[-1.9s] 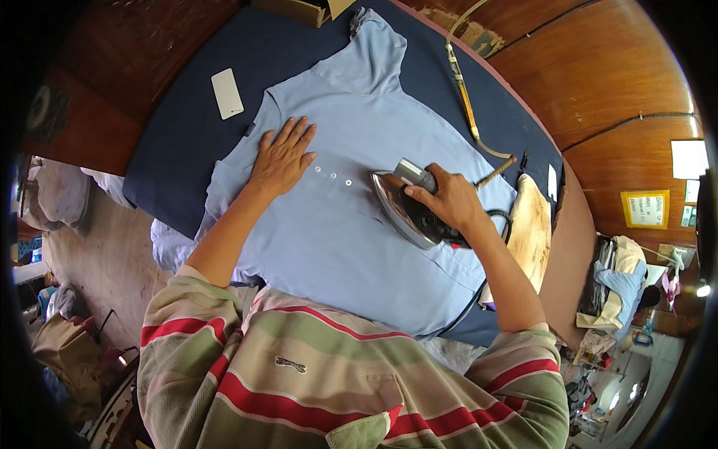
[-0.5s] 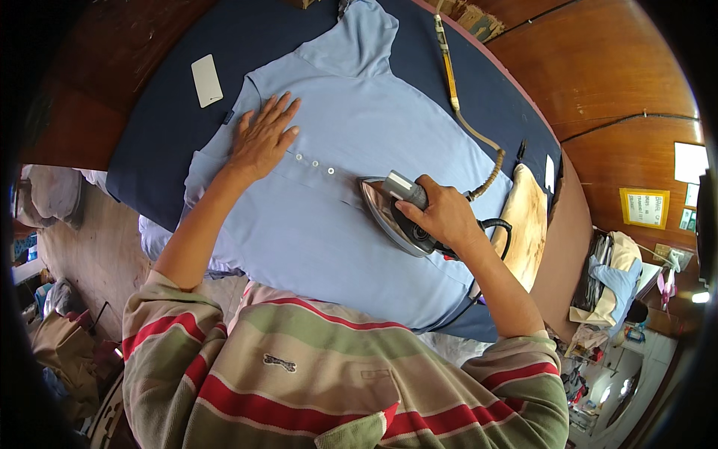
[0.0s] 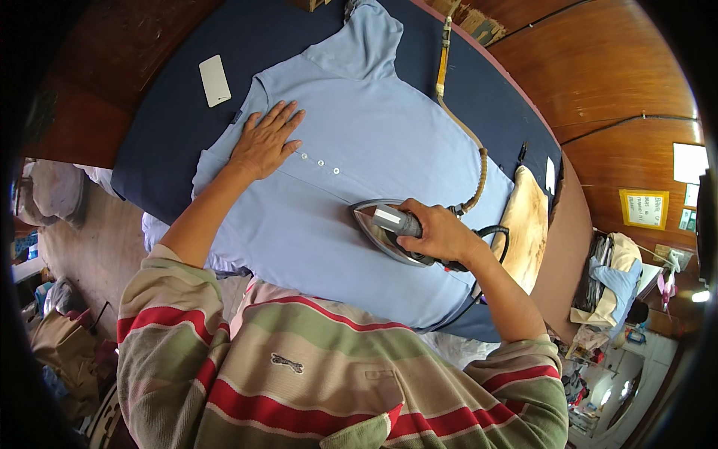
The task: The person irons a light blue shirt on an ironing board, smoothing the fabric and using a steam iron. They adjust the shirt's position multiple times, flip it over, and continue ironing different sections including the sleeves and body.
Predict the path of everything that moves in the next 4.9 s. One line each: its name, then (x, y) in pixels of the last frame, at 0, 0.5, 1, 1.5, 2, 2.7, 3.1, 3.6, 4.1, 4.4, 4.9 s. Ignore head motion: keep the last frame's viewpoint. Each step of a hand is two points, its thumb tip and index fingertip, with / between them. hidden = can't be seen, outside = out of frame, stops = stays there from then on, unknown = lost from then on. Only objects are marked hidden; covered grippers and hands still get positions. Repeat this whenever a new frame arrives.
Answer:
steam iron: (398, 233) (348, 239) (339, 239) (399, 249) (444, 150) (460, 182) (481, 162) (527, 240) (544, 232) stops
light blue shirt: (334, 191) (334, 191) (334, 191) (334, 191) (334, 191) (376, 185) (384, 193) (371, 200) (358, 202) (349, 201) (357, 217)
right hand: (400, 241)/(399, 212) (346, 214)/(366, 204) (342, 208)/(360, 207) (420, 215)/(425, 213) (441, 116)/(454, 117) (463, 160)/(475, 158) (485, 130)/(493, 133) (539, 221)/(553, 204) (503, 157)/(514, 141) (426, 103)/(434, 94) (441, 118)/(448, 106)

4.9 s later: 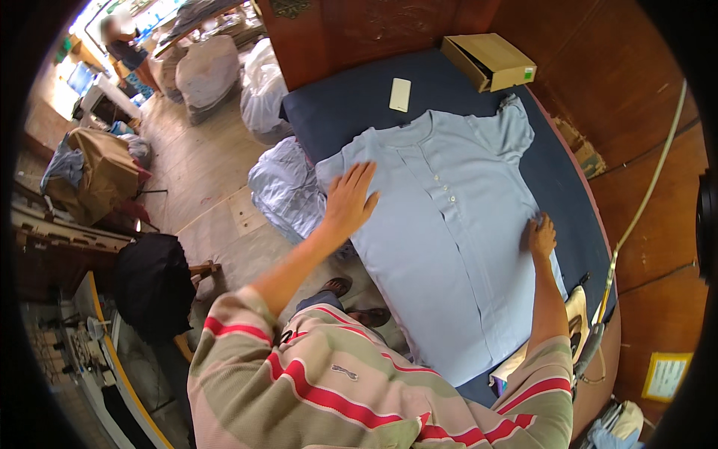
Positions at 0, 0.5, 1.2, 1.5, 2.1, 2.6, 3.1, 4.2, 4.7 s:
light blue shirt: (449, 236) (450, 229) (441, 217) (442, 245) (418, 424) (372, 411) (215, 256) (78, 125) (65, 119)
left hand: (374, 196)/(370, 165) (398, 176)/(395, 151) (386, 175)/(388, 146) (345, 237)/(345, 234) (366, 298)/(380, 297) (310, 323)/(324, 318) (189, 230)/(198, 231) (50, 173)/(46, 165) (47, 154)/(44, 156)
right hand: (534, 221)/(543, 214) (533, 227)/(537, 228) (534, 221)/(532, 230) (535, 221)/(535, 219) outside outside (317, 272)/(316, 242) (123, 39)/(122, 35) (103, 30)/(103, 28)

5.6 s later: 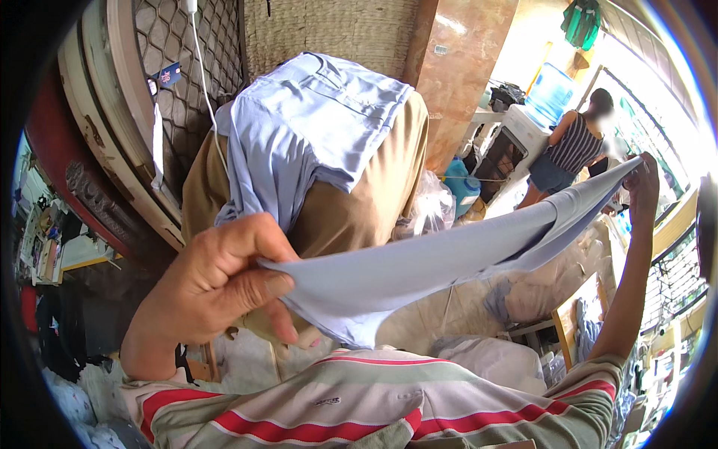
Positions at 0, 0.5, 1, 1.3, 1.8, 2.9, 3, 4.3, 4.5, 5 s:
light blue shirt: (449, 258) (387, 117) (354, 7) (338, 107) (313, 116) (279, 140) (280, 140) (245, 222) stops
left hand: (287, 280)/(288, 276) (244, 50)/(252, 56) (170, 13)/(156, 17) (307, 178)/(306, 173) (215, 121)/(190, 134) (246, 189)/(229, 183) (263, 194)/(248, 188) unknown
right hand: (639, 159)/(639, 150) (524, 8)/(519, 1) outside (403, 73)/(400, 73) (331, 61)/(325, 60) (214, 99)/(209, 100) (206, 97)/(203, 100) (316, 431)/(316, 431) outside (196, 421)/(200, 420)

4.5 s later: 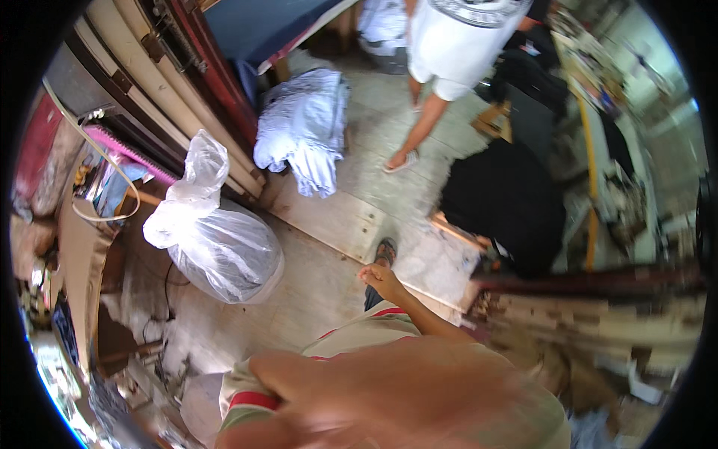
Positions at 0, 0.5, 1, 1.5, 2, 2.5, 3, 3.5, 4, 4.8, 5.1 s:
light blue shirt: (303, 129) (303, 129) (315, 133) (312, 91) (349, 5) outside outside outside outside outside outside
right hand: (366, 275)/(362, 273) (439, 207)/(437, 210) (436, 127)/(436, 131) (330, 78)/(314, 78) outside (308, 5)/(305, 5) (310, 3)/(307, 4) outside outside outside outside

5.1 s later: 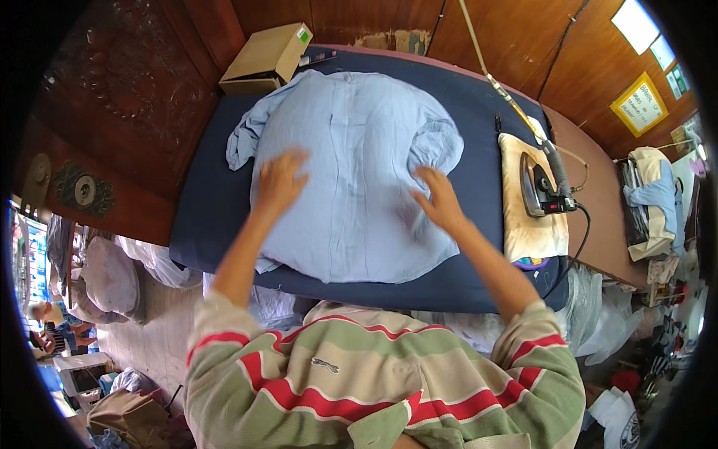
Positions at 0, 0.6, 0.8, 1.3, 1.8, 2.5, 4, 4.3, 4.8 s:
light blue shirt: (350, 174) (345, 175) (342, 173) (290, 232) (291, 210) (319, 201) (317, 193) (327, 199) (331, 197)
left hand: (306, 178)/(306, 154) (269, 251)/(256, 245) (248, 247)/(245, 244) (164, 333)/(167, 331) (307, 196)/(299, 177) (339, 138)/(333, 131) (383, 221)/(387, 213) (365, 145)/(373, 133) (354, 139)/(358, 137)
right hand: (413, 195)/(414, 174) (429, 243)/(434, 235) (438, 247)/(439, 240) (360, 340)/(347, 332) (433, 176)/(433, 157) (438, 170)/(443, 166) (463, 225)/(467, 223) (443, 169)/(447, 169) (425, 166)/(429, 158)

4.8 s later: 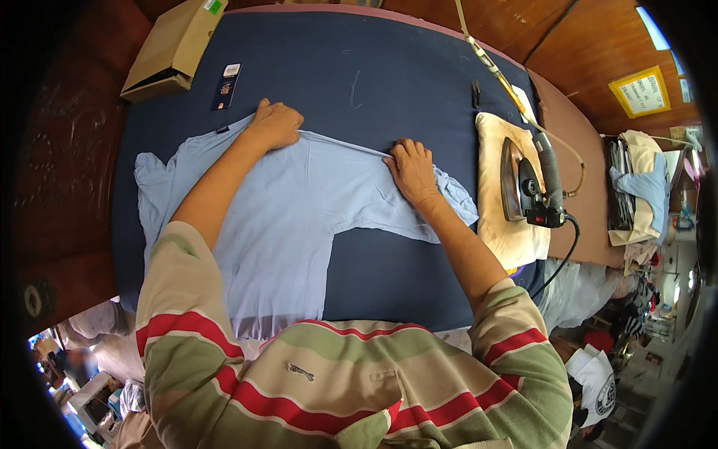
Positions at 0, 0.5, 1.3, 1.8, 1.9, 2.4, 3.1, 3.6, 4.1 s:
light blue shirt: (269, 213) (248, 214) (253, 214) (249, 214) (248, 212) (265, 224) (242, 226) (238, 232) (238, 237)
left hand: (290, 133)/(296, 127) (352, 174)/(350, 145) (332, 228)/(345, 216) (336, 224)/(338, 217) (337, 196)/(335, 185) (307, 140)/(305, 128) (312, 130)/(314, 123) (337, 217)/(340, 205) (329, 215)/(333, 209)
right hand: (384, 161)/(388, 150) (406, 220)/(409, 194) (427, 226)/(426, 222) (430, 228)/(432, 224) (430, 224)/(432, 220) (378, 161)/(388, 153) (366, 205)/(363, 189) (384, 203)/(377, 181) (398, 220)/(399, 205)

